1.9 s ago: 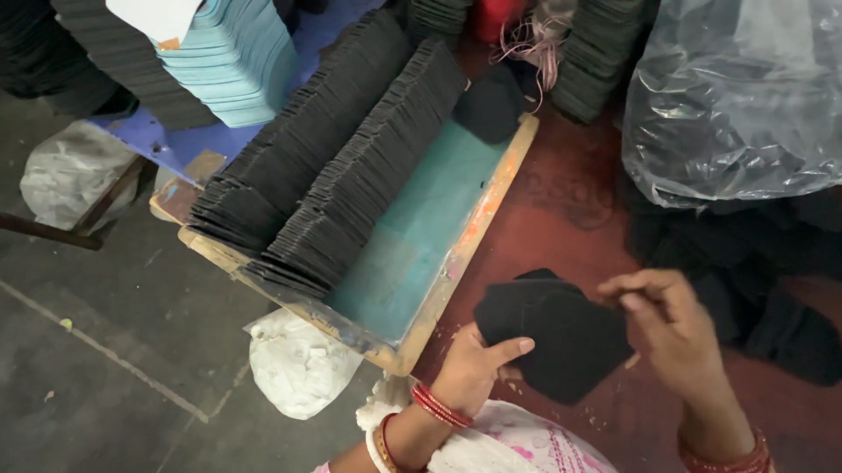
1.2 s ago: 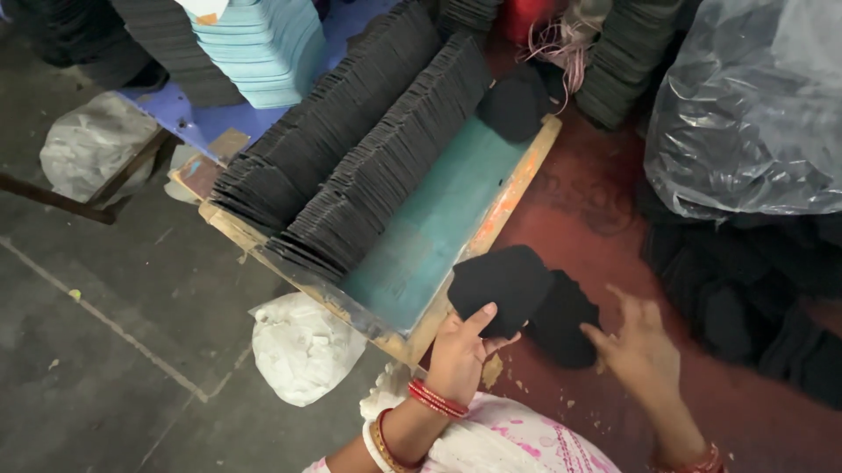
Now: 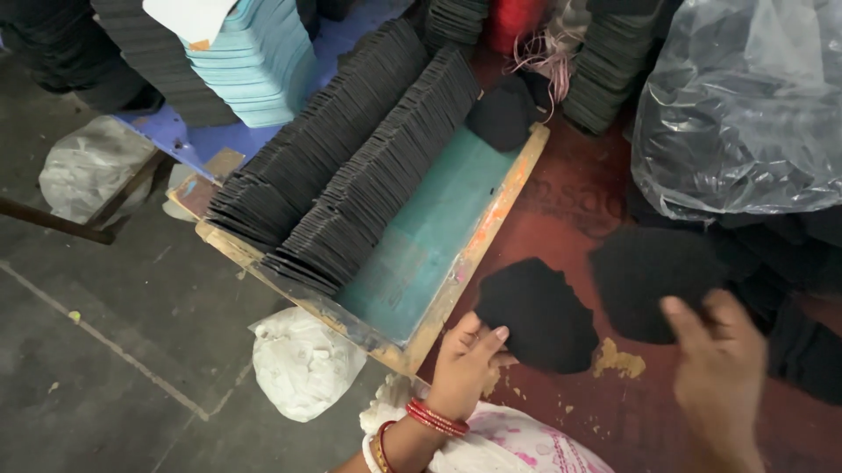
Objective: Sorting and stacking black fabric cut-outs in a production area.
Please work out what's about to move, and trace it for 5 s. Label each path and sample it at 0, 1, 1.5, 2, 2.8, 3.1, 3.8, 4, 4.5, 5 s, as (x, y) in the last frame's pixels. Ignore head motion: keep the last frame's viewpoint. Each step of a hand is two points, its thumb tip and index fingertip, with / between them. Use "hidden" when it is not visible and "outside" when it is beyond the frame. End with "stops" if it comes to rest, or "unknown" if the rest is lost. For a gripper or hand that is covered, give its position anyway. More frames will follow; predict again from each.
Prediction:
handful of black fabric cut-outs: hidden (794, 325) outside (721, 354) (573, 317) (563, 310) (538, 304) (574, 318) (534, 312) (531, 311)
left hand: (503, 331)/(510, 312) (470, 334)/(470, 309) (481, 339)/(484, 320) (529, 349)/(544, 348) (552, 340)/(576, 321) (548, 340)/(563, 312) (514, 322)/(533, 287) (533, 338)/(547, 296) (507, 331)/(519, 292) (502, 336)/(510, 307)
right hand: (660, 305)/(670, 302) (767, 326)/(818, 320) outside (777, 381)/(750, 350) (596, 353)/(621, 319) (569, 351)/(600, 301) (751, 340)/(748, 337) (633, 348)/(647, 330) (646, 323)/(648, 295) (589, 332)/(614, 293)

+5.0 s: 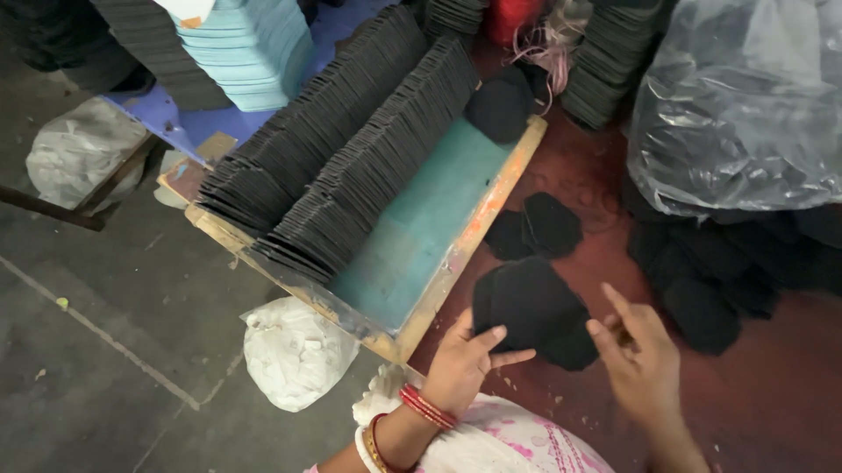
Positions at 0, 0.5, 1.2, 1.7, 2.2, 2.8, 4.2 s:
stack of black fabric cut-outs: (571, 342) (571, 342) (571, 342) (571, 342) (571, 342) (547, 313) (534, 326)
handful of black fabric cut-outs: (526, 305) (482, 306) (478, 317) (550, 321) (616, 326) hidden hidden
left hand: (497, 330)/(505, 301) (447, 317)/(465, 290) (444, 338)/(462, 293) (508, 402)/(519, 382) (500, 349)/(475, 307) (525, 345)/(501, 277) (522, 359)/(523, 278)
right hand: (584, 327)/(610, 288) (651, 335)/(644, 329) (624, 328)/(600, 310) (533, 418)/(518, 369) (635, 324)/(648, 293) (544, 344)/(580, 275) (525, 357)/(560, 281)

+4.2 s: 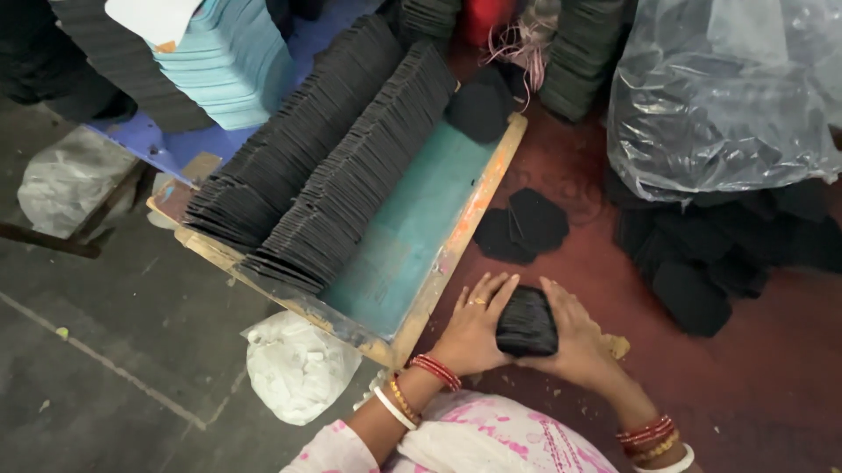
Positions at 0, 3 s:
stack of black fabric cut-outs: (526, 322) (470, 130)
left hand: (520, 356)/(515, 275) (470, 376)/(474, 367)
right hand: (523, 354)/(552, 277) (524, 217)/(522, 194)

